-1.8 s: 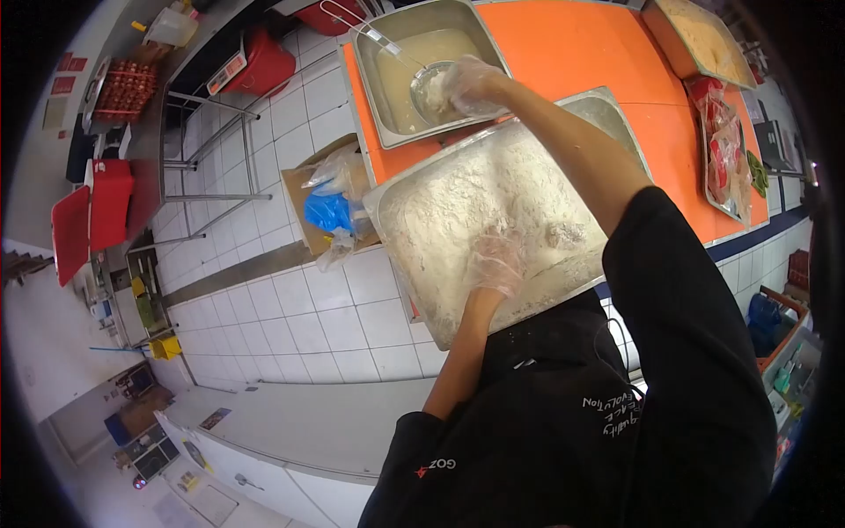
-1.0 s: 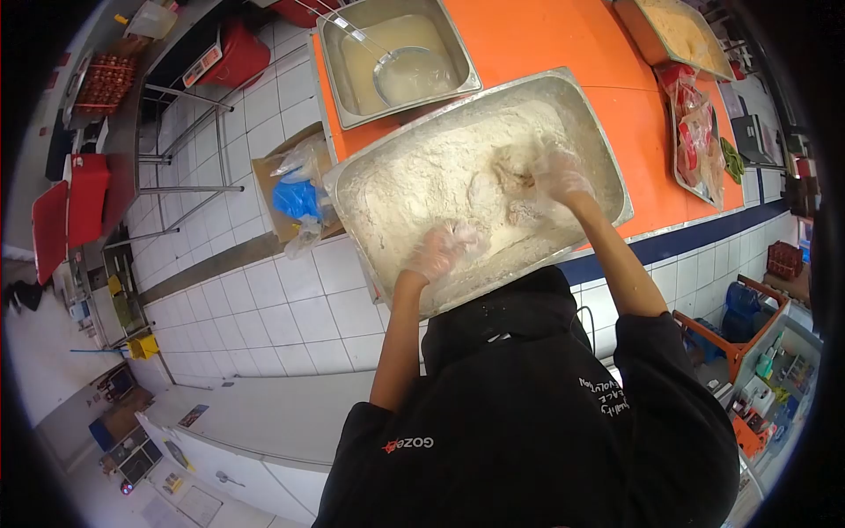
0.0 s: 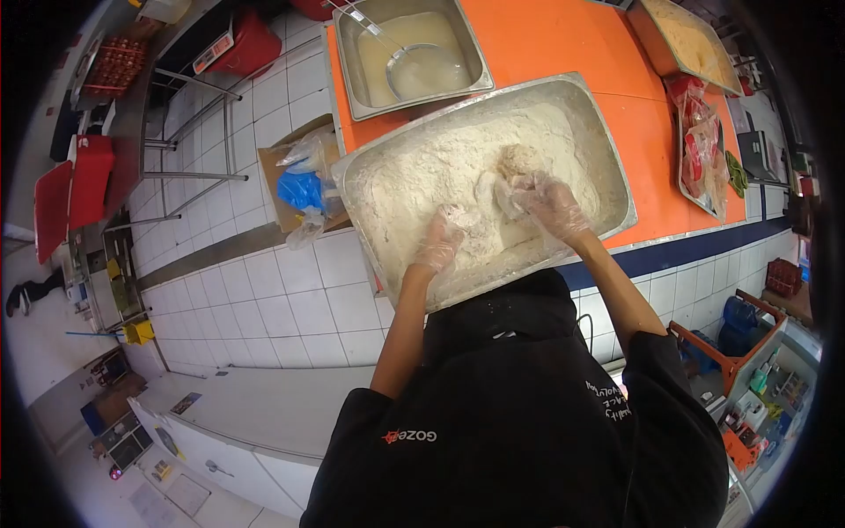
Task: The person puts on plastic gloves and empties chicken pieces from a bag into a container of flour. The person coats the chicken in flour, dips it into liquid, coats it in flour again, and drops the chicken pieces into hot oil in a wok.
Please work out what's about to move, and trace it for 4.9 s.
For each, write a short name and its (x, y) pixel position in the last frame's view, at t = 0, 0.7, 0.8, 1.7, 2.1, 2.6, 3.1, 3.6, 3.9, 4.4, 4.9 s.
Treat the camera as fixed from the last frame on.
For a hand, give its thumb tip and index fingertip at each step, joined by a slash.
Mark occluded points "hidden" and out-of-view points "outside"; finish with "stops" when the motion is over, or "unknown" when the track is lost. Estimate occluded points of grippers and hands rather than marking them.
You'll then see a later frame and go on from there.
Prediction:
floured chicken piece: (529, 213) (529, 213) (529, 213) (529, 213) (529, 213) (529, 213) (511, 214) (491, 215) (489, 207) (442, 72) (413, 75)
floured chicken piece: (506, 197) (484, 179) (485, 166) (411, 79) (419, 47) (440, 178) (425, 184) stops
left hand: (461, 231)/(450, 206) (438, 197)/(423, 177) (442, 208)/(420, 185) (440, 215)/(427, 190) (443, 215)/(427, 190) (480, 232)/(465, 203) (493, 200)/(476, 185) (475, 210)/(478, 194) (474, 211)/(470, 199) (464, 235)/(456, 234) (462, 247)/(462, 246)
right hand: (521, 196)/(522, 188) (488, 183)/(489, 183) (487, 156)/(487, 157) (422, 86)/(416, 87) (431, 52)/(416, 50) (451, 154)/(451, 154) (538, 200)/(529, 193) (514, 198)/(506, 184) (505, 205)/(507, 198) (472, 41)/(465, 43) (433, 84)/(431, 84)

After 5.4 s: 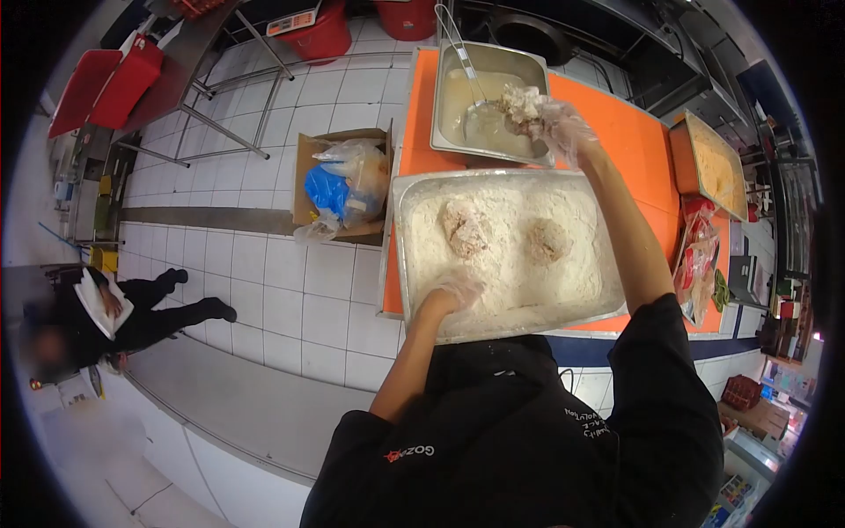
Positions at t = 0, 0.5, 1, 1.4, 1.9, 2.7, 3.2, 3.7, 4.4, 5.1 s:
floured chicken piece: (523, 108) (512, 290) stops
floured chicken piece: (463, 228) (459, 231) (491, 220) (483, 242) (495, 246) (496, 229) (489, 231) (485, 251) (481, 236) (495, 250)
left hand: (474, 290)/(476, 288) (458, 237)/(457, 222) (477, 211)/(482, 211) (480, 239)/(477, 234) (472, 258)/(460, 254) (488, 243)/(481, 214) (486, 259)/(466, 233) (474, 264)/(477, 240) (454, 212)/(469, 213) (491, 241)/(469, 228)
right hand: (535, 108)/(523, 109) (522, 245)/(525, 252) (509, 193)/(491, 203) (499, 242)/(495, 240) (526, 269)/(521, 267) (504, 240)/(512, 232) (506, 234)/(510, 231) (510, 267)/(509, 238) (501, 219)/(492, 214) (535, 250)/(536, 244)

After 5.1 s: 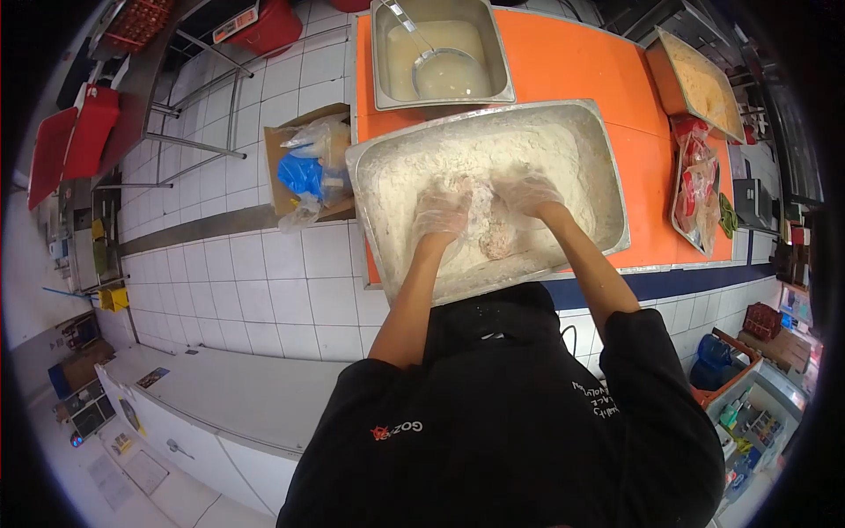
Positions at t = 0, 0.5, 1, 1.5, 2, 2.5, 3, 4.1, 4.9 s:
floured chicken piece: (513, 170) (503, 163) (503, 184) hidden hidden hidden hidden hidden hidden
floured chicken piece: (496, 240) (496, 240) (496, 240) (495, 236) (482, 212) (495, 211) (508, 209) (494, 216) (483, 204)
floured chicken piece: (470, 201) (464, 190) (466, 211) (462, 205) (443, 196) (459, 198) (477, 201) (479, 197) (448, 202)
left hand: (463, 192)/(440, 182) (447, 186)/(421, 169) (440, 194)/(420, 177) (465, 212)/(462, 202) (427, 168)/(415, 157) (454, 193)/(443, 184) (469, 202)/(472, 192) (464, 184)/(471, 178) (433, 201)/(419, 166)
right hand: (512, 194)/(513, 186) (504, 172)/(515, 146) (502, 164)/(504, 149) (488, 197)/(483, 209) (502, 141)/(498, 137) (498, 181)/(496, 167) (514, 170)/(501, 167) (506, 199)/(500, 195) (531, 178)/(527, 167)

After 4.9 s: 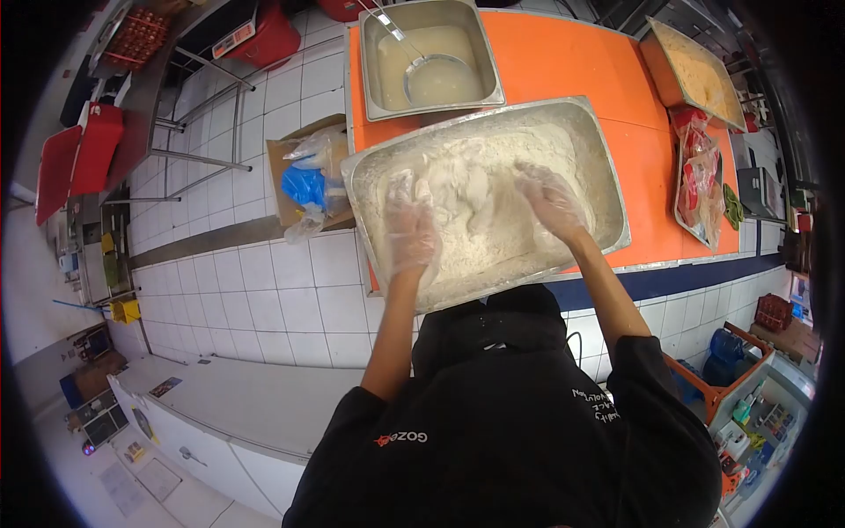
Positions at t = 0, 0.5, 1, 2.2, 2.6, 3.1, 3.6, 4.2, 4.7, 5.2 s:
large steel pan of flour: (486, 201) (486, 201) (482, 195) (607, 103) (608, 100) (608, 100) (608, 100) (605, 88) (596, 85) (587, 49)
floured chicken piece: (445, 195) (445, 195) (445, 195) (445, 195) (445, 195) (445, 195) (445, 195) (445, 195) (445, 195) (517, 115)
left hand: (426, 208)/(411, 174) (509, 221)/(503, 202) (377, 257)/(367, 253) (201, 333)/(214, 324) (150, 248)/(158, 239) (150, 146)/(151, 135) outside outside outside outside
right hand: (523, 180)/(519, 169) (519, 197)/(497, 192) (592, 187)/(594, 184) (624, 123)/(611, 112) (393, 56)/(396, 47) (238, 7)/(243, 2) outside (561, 25)/(565, 20) (560, 13)/(560, 15) (599, 17)/(603, 20)

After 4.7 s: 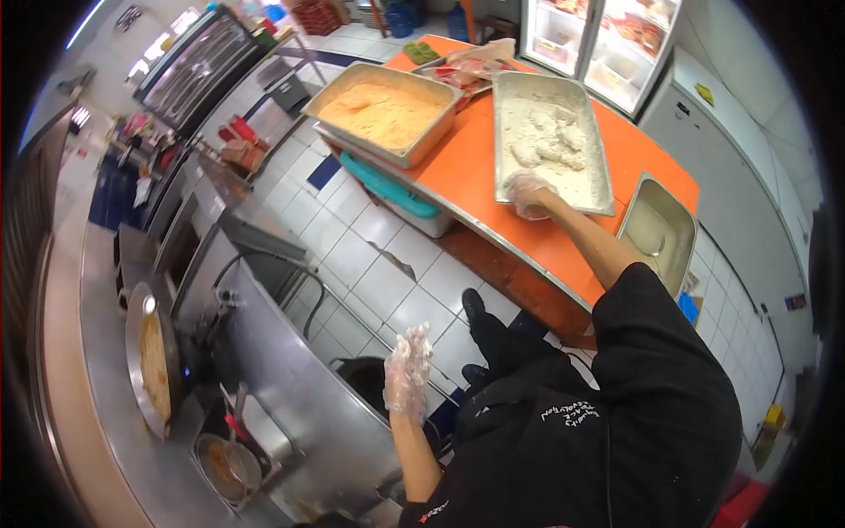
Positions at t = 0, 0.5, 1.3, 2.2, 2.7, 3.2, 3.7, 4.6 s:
large steel pan of flour: (549, 143) (503, 179) (493, 180) stops
floured chicken piece: hidden (558, 146) (536, 139) (496, 172) (450, 162) (129, 222) (132, 333) hidden
floured chicken piece: (552, 154) (527, 158) (488, 166) (474, 174) stops
left hand: (401, 337)/(417, 329) (453, 174)/(453, 172) (477, 169)/(470, 165) (363, 222)/(362, 214) (292, 318)/(294, 314) (249, 335)/(262, 339) (254, 346)/(262, 346) (294, 348)/(293, 345)
right hand: (519, 201)/(520, 200) (497, 165)/(489, 165) (544, 138)/(550, 135) (475, 175)/(489, 176) (439, 134)/(437, 138) (129, 203)/(132, 207) (134, 335)/(132, 328) (252, 121)/(257, 122)

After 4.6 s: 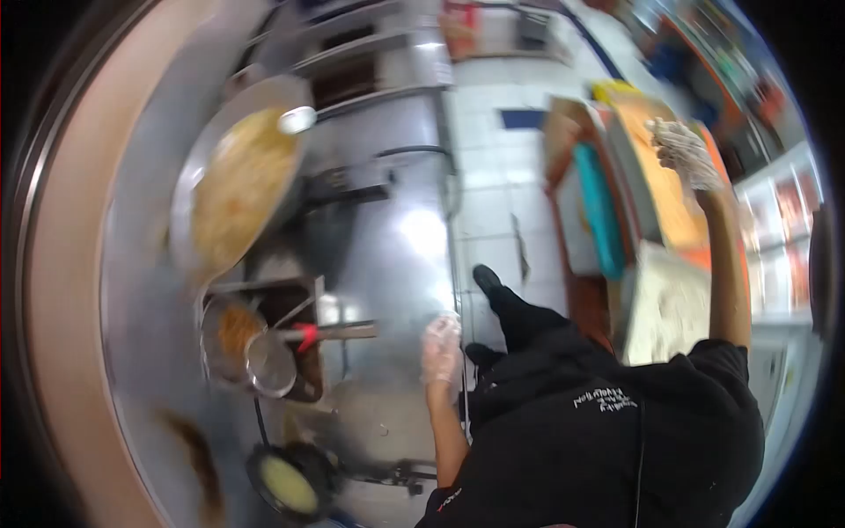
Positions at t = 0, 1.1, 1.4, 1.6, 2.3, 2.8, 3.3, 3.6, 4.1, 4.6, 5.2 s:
floured chicken piece: (674, 353) (674, 353) (674, 353) (674, 353) (661, 331) (679, 278) (696, 174) (374, 26) (274, 123) hidden hidden
floured chicken piece: (673, 308) (673, 308) (664, 312) (672, 327) (672, 321) (685, 316) (697, 149) (325, 15) (223, 145) hidden hidden
left hand: (457, 328)/(450, 317) (669, 335)/(668, 317) (663, 312)/(657, 303) (670, 325)/(662, 313) (672, 306)/(666, 298) (643, 310)/(630, 292) (476, 341)/(464, 331) (431, 336)/(433, 339) (406, 319)/(415, 320) (410, 319)/(418, 322) (533, 319)/(521, 304)
right hand: (645, 117)/(636, 114) (700, 340)/(701, 334) (704, 343)/(703, 342) (712, 343)/(714, 338) (688, 320)/(678, 318) (689, 327)/(687, 315) (726, 176)/(709, 147) outside (265, 113)/(262, 117) (273, 26)/(283, 28) (706, 271)/(703, 270)

